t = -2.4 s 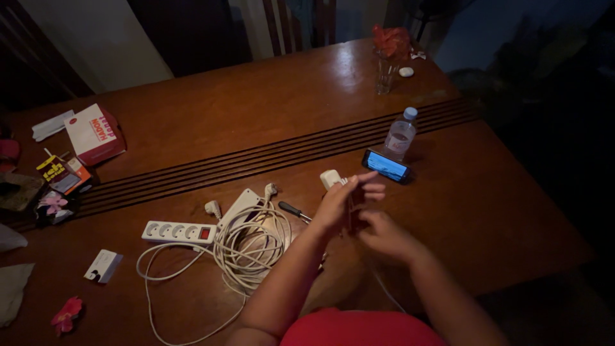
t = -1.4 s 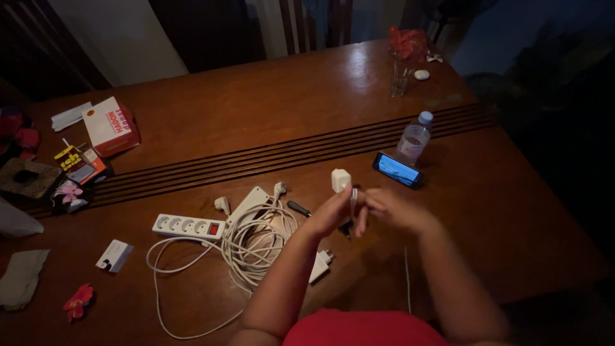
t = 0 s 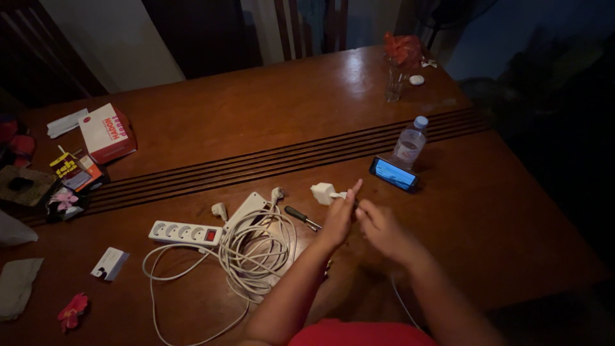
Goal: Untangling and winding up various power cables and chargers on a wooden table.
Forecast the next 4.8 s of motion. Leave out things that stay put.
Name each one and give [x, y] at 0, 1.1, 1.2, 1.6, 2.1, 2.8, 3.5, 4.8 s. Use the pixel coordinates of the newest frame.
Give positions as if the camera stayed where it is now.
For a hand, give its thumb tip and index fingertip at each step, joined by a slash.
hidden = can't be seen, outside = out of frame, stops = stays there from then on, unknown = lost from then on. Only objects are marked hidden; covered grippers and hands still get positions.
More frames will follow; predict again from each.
white charger with cable: [323, 193] [326, 194] [328, 194] [329, 195] [346, 196] [351, 190] [373, 189] [396, 173]
left hand: [350, 192]/[361, 181] [362, 201]/[365, 183] [364, 203]/[366, 182] [367, 202]/[366, 181] [379, 196]/[374, 173] [372, 183]/[383, 172] [375, 191]/[401, 206] [376, 185]/[399, 195]
right hand: [358, 213]/[358, 215] [361, 226]/[362, 227] [362, 228]/[366, 232] [370, 226]/[372, 229] [391, 216]/[390, 220] [392, 207]/[390, 215] [404, 188]/[400, 198] [400, 185]/[390, 171]

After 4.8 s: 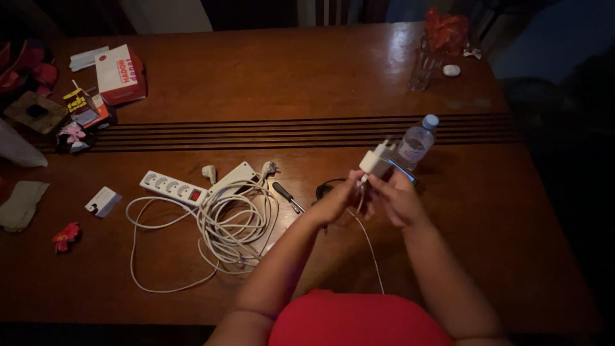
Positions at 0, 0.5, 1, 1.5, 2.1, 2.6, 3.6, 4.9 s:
white charger with cable: [376, 162] [399, 163] [372, 219] [301, 141] [376, 174] [381, 181] [383, 161] [368, 162]
left hand: [354, 171]/[377, 186] [340, 158]/[357, 153] [347, 151]/[350, 133] [342, 153]/[357, 153] [368, 187]/[369, 220] [347, 161]/[369, 181] [369, 193]/[371, 195] [371, 177]/[381, 176]
right hand: [373, 176]/[368, 159] [388, 173]/[388, 164] [367, 197]/[359, 189] [370, 186]/[374, 196] [386, 160]/[377, 164] [386, 170]/[375, 173] [377, 178]/[381, 161] [381, 185]/[386, 167]

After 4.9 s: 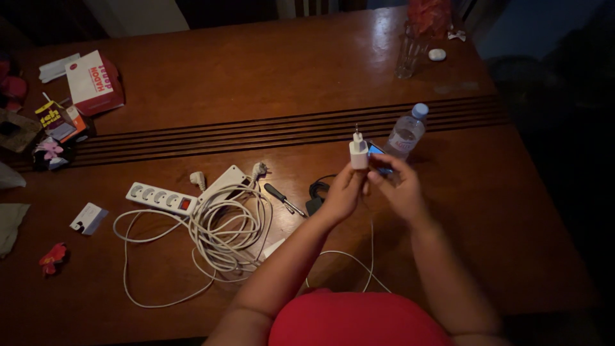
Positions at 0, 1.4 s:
left hand: [362, 169]/[372, 166] [361, 172]/[383, 175]
right hand: [372, 176]/[376, 157] [359, 189]/[352, 192]

